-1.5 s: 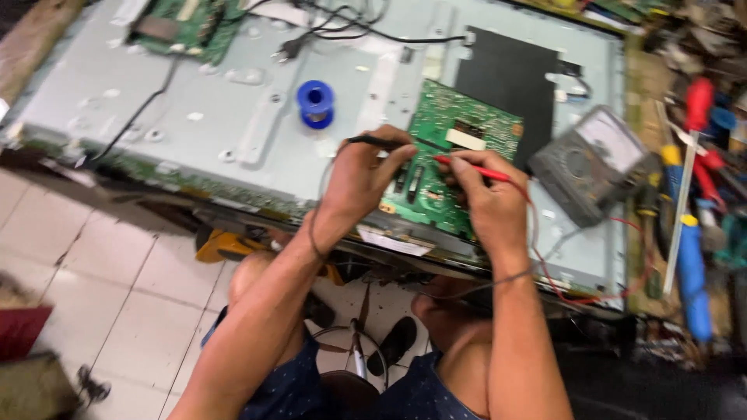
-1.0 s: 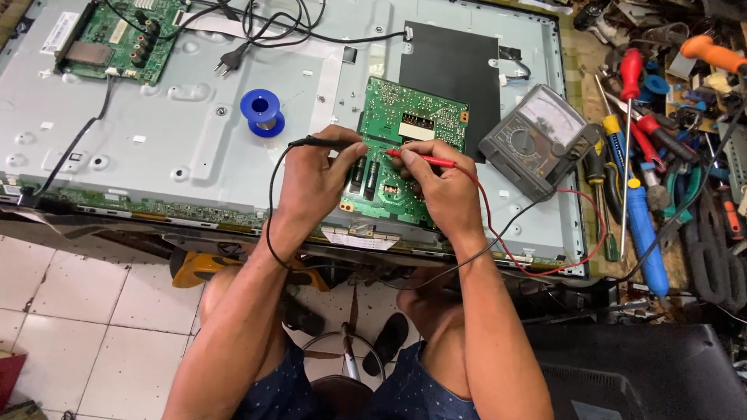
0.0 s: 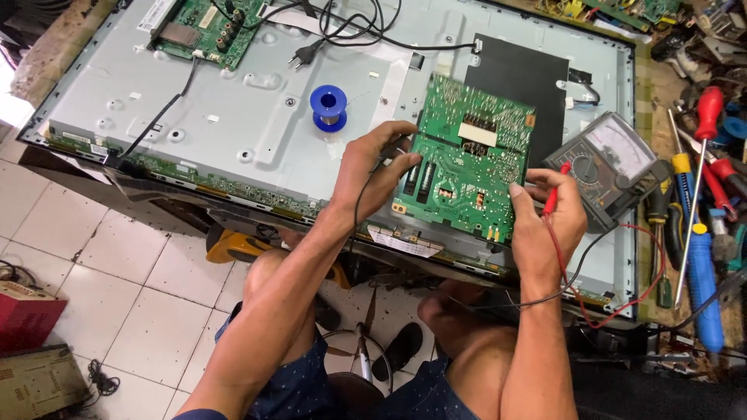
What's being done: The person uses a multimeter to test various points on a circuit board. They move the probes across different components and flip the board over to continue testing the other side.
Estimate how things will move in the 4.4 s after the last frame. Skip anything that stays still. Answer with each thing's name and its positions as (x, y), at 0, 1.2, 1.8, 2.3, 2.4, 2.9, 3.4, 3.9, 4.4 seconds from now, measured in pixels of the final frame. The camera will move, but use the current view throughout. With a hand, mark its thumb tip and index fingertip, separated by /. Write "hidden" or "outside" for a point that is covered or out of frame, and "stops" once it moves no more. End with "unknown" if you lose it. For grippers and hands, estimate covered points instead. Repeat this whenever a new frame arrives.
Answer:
large green circuit board: (469, 157) (499, 122) (497, 122) (489, 124) (490, 125) (485, 126) (484, 128) (478, 122) (478, 124)
red multimeter probe: (556, 190) (584, 187) (576, 181) (569, 175) (569, 175) (566, 172) (564, 172) (561, 167) (563, 166)
black multimeter probe: (389, 152) (386, 146) (387, 151) (387, 151) (388, 150) (326, 230) (275, 313) stops
left hand: (417, 155)/(418, 128) (410, 139)/(410, 111) (410, 141)/(410, 112) (408, 140)/(409, 112) (407, 141)/(410, 112) (336, 211)/(342, 200) (155, 201)/(163, 198) (182, 189)/(187, 187) (193, 188)/(193, 188)
right hand: (517, 187)/(531, 173) (533, 174)/(571, 169) (530, 173)/(566, 163) (531, 170)/(559, 165) (532, 170)/(559, 165) (525, 173)/(551, 162) (524, 168)/(552, 159) (524, 162)/(549, 155) (525, 161)/(550, 152)

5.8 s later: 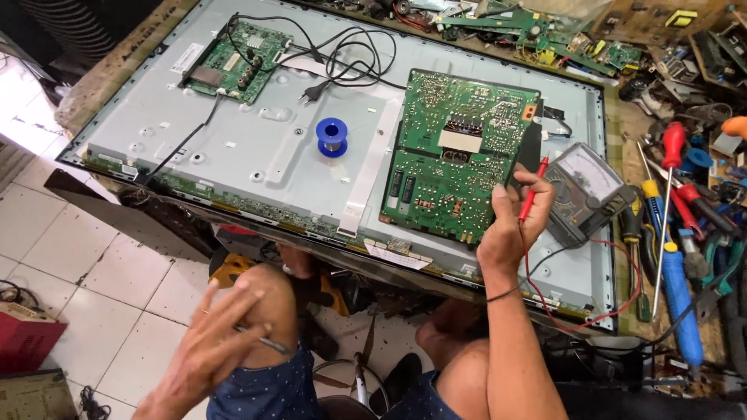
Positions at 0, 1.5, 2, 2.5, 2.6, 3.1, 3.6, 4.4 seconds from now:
large green circuit board: (459, 155) (448, 142) stops
red multimeter probe: (532, 191) (521, 179) (504, 196) stops
black multimeter probe: (264, 341) (372, 166) (370, 171) (374, 171) stops
left hand: (258, 346)/(269, 323) (386, 153)/(385, 134) (385, 150)/(384, 131) (382, 151)/(382, 132) (381, 150)/(382, 132) (382, 149)/(382, 130) (387, 149)/(384, 127) (392, 153)/(385, 129)
right hand: (498, 191)/(516, 181) (499, 173)/(518, 161) (491, 176)/(492, 171) (484, 181)/(492, 178) (482, 180)/(490, 177) (478, 178)/(487, 175) stops

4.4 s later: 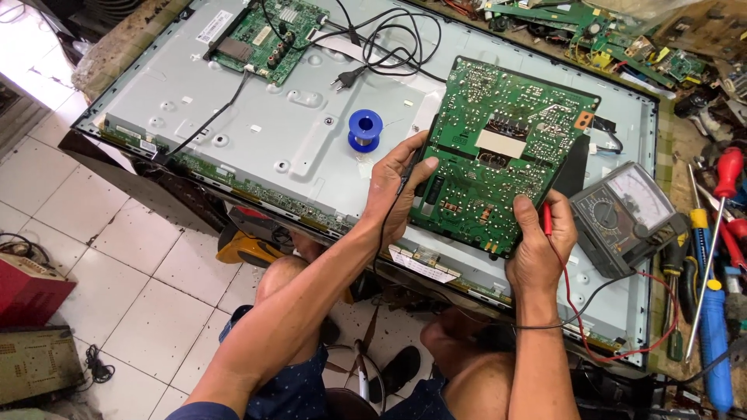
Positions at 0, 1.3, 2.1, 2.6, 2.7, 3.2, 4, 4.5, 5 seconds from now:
red multimeter probe: (547, 218) (549, 218) (593, 215) (570, 238) (564, 238) (592, 254) (563, 228) stops
right hand: (521, 195)/(532, 191) (523, 196)/(535, 192) (610, 225)/(600, 188) (553, 213)/(554, 212) (549, 214)/(550, 209) (599, 217)/(592, 191) (534, 198)/(562, 182) stops

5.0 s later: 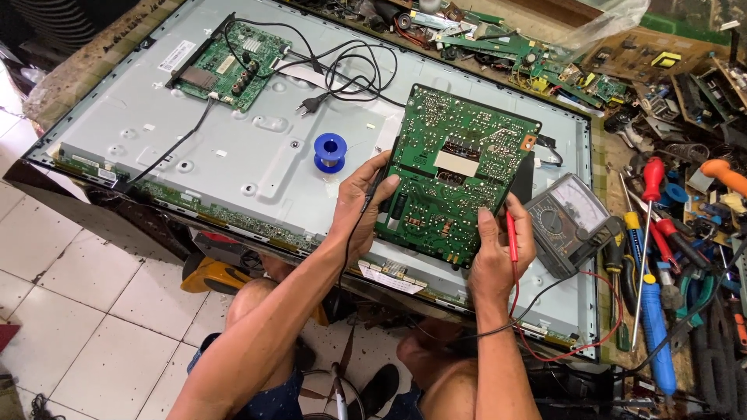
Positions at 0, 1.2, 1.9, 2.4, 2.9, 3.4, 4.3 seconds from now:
large green circuit board: (455, 173) (453, 173) (454, 173) (452, 172) (448, 171) (442, 185) (434, 203)
red multimeter probe: (511, 234) (510, 235) (511, 236) (526, 236) (527, 239) (509, 233) (500, 214)
black multimeter probe: (373, 187) (373, 186) (372, 184) (372, 188) (372, 184) (376, 194) (391, 194)
left hand: (398, 176)/(393, 152) (392, 176)/(390, 152) (396, 177)/(393, 154) (393, 177)/(390, 155) (392, 174)/(386, 152) (396, 187)/(391, 160) (411, 179)/(425, 154)
right hand: (483, 211)/(506, 196) (481, 212)/(506, 198) (480, 212)/(504, 196) (521, 214)/(533, 192) (523, 212)/(525, 192) (478, 215)/(494, 198) (471, 206)/(491, 185)

